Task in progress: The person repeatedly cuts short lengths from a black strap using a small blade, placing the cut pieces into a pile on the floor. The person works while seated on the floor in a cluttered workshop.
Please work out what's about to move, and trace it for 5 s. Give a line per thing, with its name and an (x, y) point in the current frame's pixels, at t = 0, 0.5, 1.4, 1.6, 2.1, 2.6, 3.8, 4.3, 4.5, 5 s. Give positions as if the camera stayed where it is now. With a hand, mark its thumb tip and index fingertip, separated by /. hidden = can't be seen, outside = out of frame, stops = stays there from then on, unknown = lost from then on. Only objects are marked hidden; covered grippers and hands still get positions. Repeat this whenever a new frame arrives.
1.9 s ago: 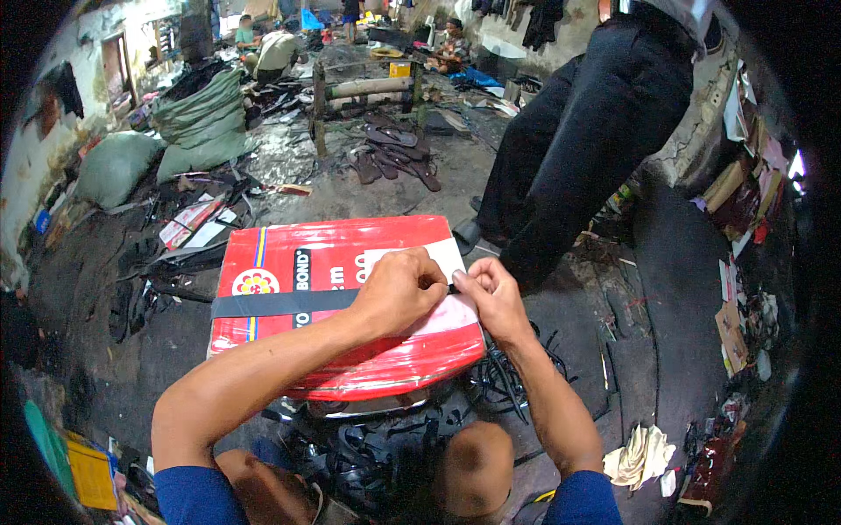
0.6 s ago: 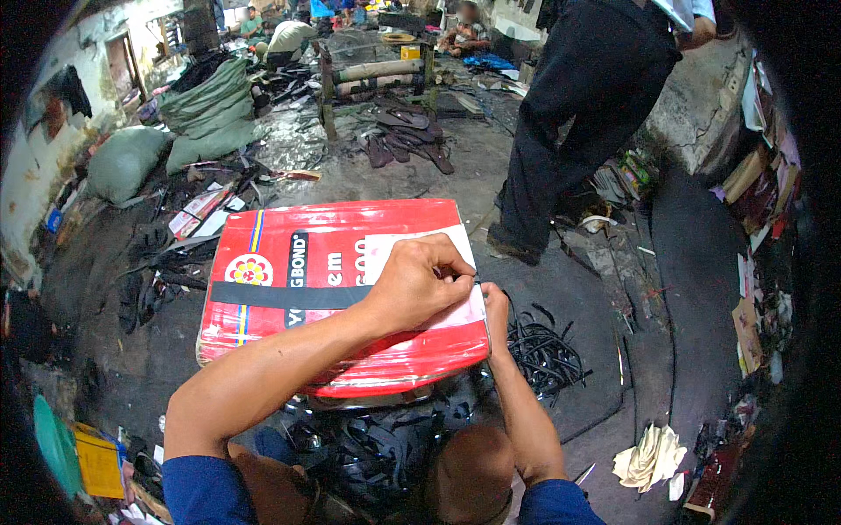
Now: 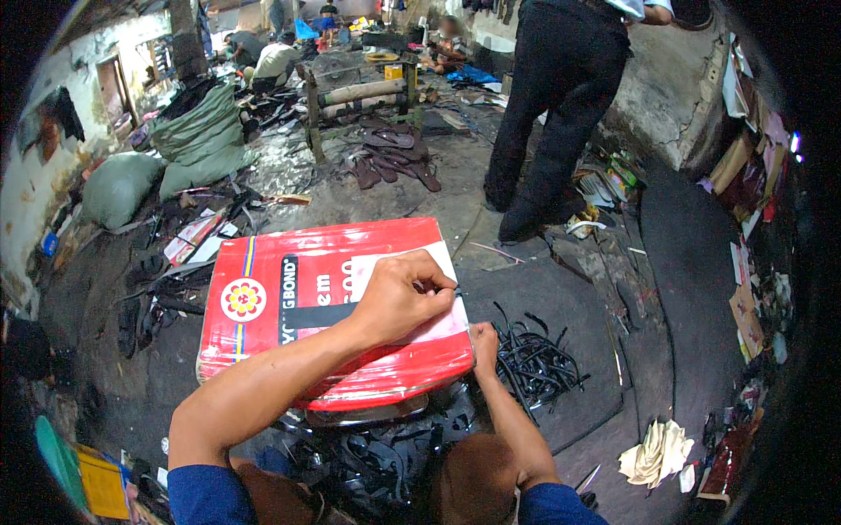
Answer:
black strap: (440, 290) (463, 297) (495, 321) (539, 338) hidden hidden hidden hidden hidden hidden
black strap: hidden hidden hidden hidden hidden (428, 465) (310, 318) (329, 311) (312, 307) (321, 300)
left hand: (450, 294)/(449, 287) (450, 295)/(451, 290) (443, 309)/(462, 298) (459, 318)/(485, 294) (454, 328)/(473, 294) (463, 505)/(479, 409) (207, 354)/(207, 348) (240, 296)/(239, 256) (409, 298)/(399, 262) (427, 302)/(424, 286)
right hand: (470, 324)/(473, 331) (477, 346)/(481, 350) (525, 352)/(532, 354) (564, 346)/(573, 350) (440, 445)/(448, 440) (458, 468)/(463, 455) (436, 296)/(441, 295) (433, 294)/(431, 282) (434, 288)/(433, 275) (445, 302)/(451, 290)

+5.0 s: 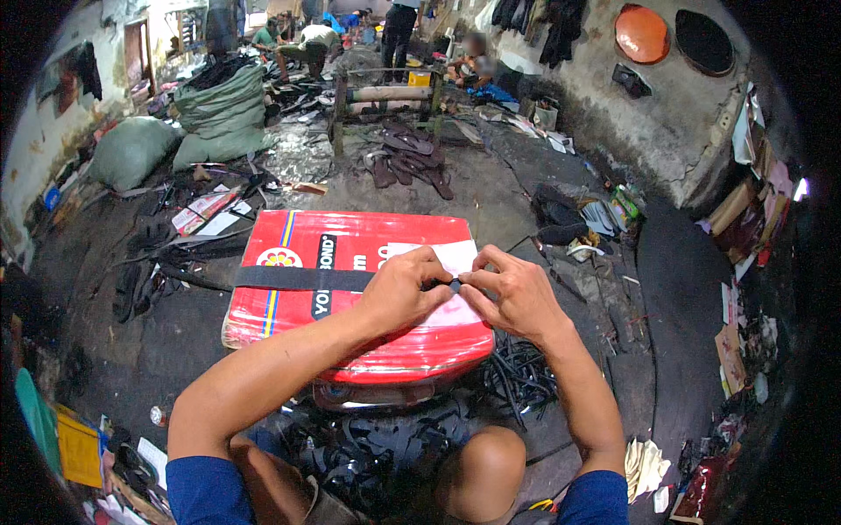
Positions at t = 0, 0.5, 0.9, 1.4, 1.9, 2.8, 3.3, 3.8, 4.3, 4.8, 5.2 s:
black strap: (350, 281) (351, 280) (356, 280) (365, 281) (363, 287) (463, 284) (478, 318) (499, 321) hidden hidden hidden
black strap: hidden hidden hidden hidden hidden hidden hidden hidden hidden (486, 445) (436, 413)
left hand: (448, 292)/(447, 278) (447, 283)/(444, 277) (457, 278)/(453, 275) (473, 280)/(468, 277) (469, 282)/(467, 278) (467, 283)/(470, 280) (467, 286)/(477, 280) (466, 290)/(479, 282) (463, 300)/(486, 282) (518, 397)/(512, 362) (383, 437)/(386, 423)
right hand: (467, 293)/(472, 284) (469, 284)/(472, 277) (473, 264)/(481, 276) (496, 252)/(486, 275) (473, 270)/(472, 279) (466, 358)/(468, 363) (492, 362)/(495, 366) (543, 361)/(548, 365) (462, 396)/(460, 384) (482, 425)/(470, 407) (491, 401)/(493, 394)

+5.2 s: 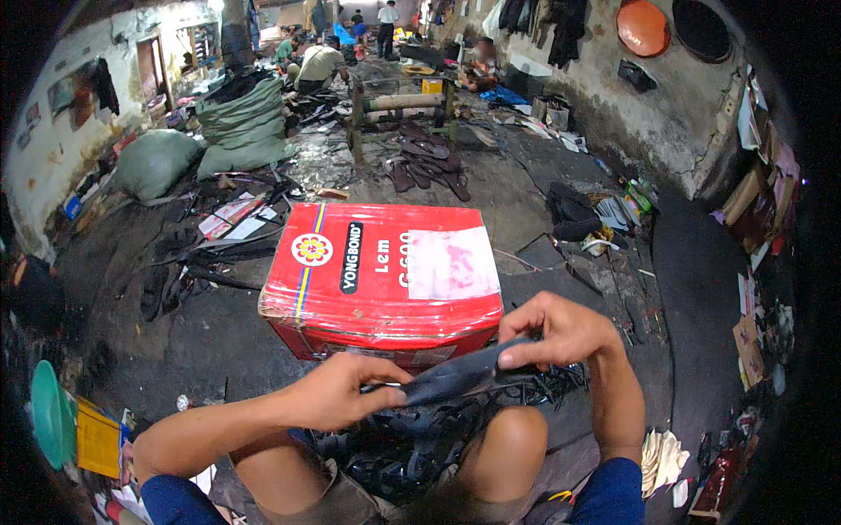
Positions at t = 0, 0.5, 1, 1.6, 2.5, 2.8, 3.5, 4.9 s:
black strap: (453, 377) (430, 343) (367, 269) (373, 269) (371, 265) (374, 265) (384, 273) (491, 276)
left hand: (404, 400)/(407, 390) (433, 364)/(432, 331) (255, 268)/(243, 264) (464, 267)/(461, 256) (463, 266)/(461, 259) (463, 264)/(459, 262) (489, 261)/(484, 259) (487, 262)/(486, 260)
right hand: (503, 362)/(505, 359) (436, 355)/(439, 351) (467, 271)/(472, 274) (476, 266)/(481, 252) (480, 267)/(482, 259) (478, 263)/(486, 257) (510, 245)/(501, 267) (496, 369)/(495, 373)

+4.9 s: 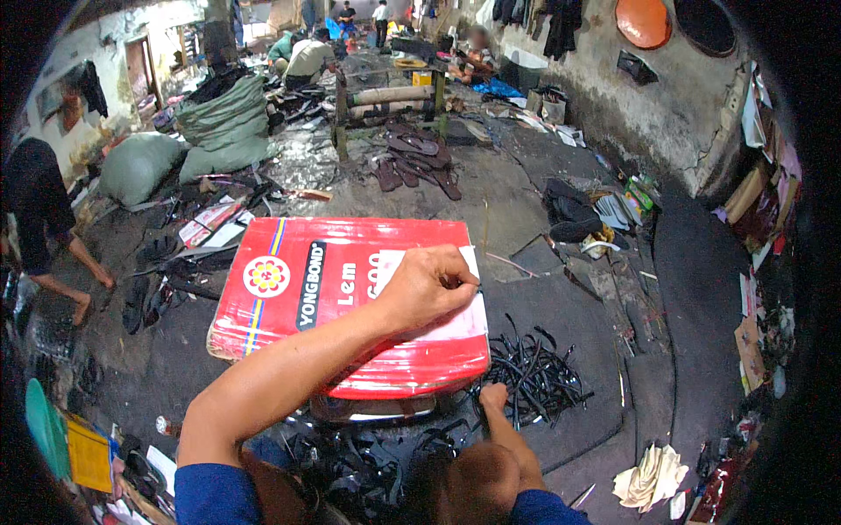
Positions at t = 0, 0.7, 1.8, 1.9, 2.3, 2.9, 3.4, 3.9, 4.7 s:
black strap: (480, 289) (492, 325) hidden hidden hidden hidden hidden hidden hidden
black strap: hidden hidden hidden hidden hidden (426, 456) (422, 440) (334, 323) (351, 304)
left hand: (470, 287)/(470, 285) (461, 299)/(470, 290) (465, 318)/(486, 285) (470, 320)/(487, 288) (490, 407)/(509, 350) (388, 442)/(395, 421) (433, 495)/(459, 462) (194, 326)/(193, 318) (318, 257)/(313, 221)
right hand: (486, 382)/(486, 386) (524, 373)/(529, 377) (529, 392)/(530, 381) (471, 423)/(466, 413) (445, 464)/(455, 463) (421, 468)/(420, 460) (469, 421)/(447, 394) (502, 284)/(498, 275) (452, 293)/(454, 280)

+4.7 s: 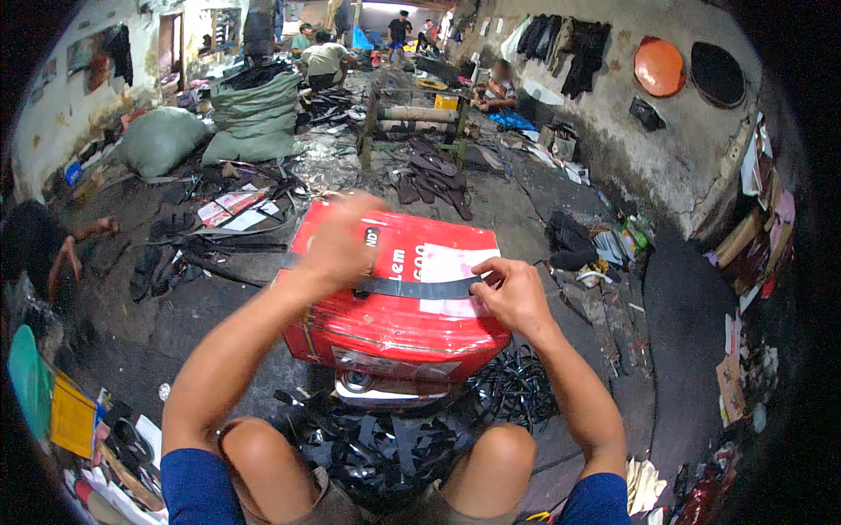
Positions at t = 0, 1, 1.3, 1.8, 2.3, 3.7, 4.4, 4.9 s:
black strap: (392, 287) (382, 281) (381, 281) (386, 282) (392, 281) (488, 294) hidden hidden
left hand: (371, 242)/(370, 212) (477, 293)/(474, 282) (475, 286)/(471, 283) (491, 286)/(487, 282) (496, 285)/(493, 283) (492, 286)/(498, 281) (495, 296)/(514, 290) (475, 324)/(499, 308)
right hand: (479, 286)/(480, 276) (494, 292)/(495, 281) (492, 287)/(494, 282) (503, 275)/(504, 293) (499, 249)/(507, 261) (477, 387)/(478, 392) (577, 388)/(582, 390) (417, 452)/(420, 441)

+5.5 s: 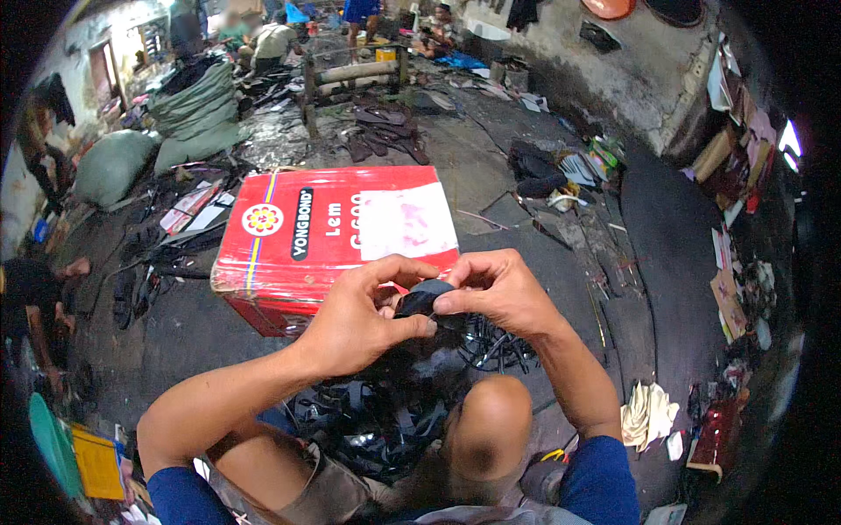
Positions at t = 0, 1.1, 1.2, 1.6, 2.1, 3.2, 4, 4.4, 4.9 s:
black strap: (420, 298) (433, 362) (406, 353) (321, 232) (317, 239) (325, 239) (321, 238) (330, 237) (336, 236)
left hand: (432, 336)/(434, 280) (445, 373)/(437, 243) (434, 332)/(449, 281) (214, 264)/(210, 271) (397, 218)/(397, 190) (416, 224)/(416, 215) (417, 222)/(414, 218) (431, 216)/(427, 213) (442, 216)/(437, 214)
right hand: (437, 302)/(444, 301) (435, 357)/(442, 345) (434, 336)/(441, 322) (456, 204)/(464, 209) (417, 227)/(422, 201) (441, 223)/(443, 214) (438, 217)/(442, 210) (445, 204)/(452, 219) (470, 176)/(456, 208)

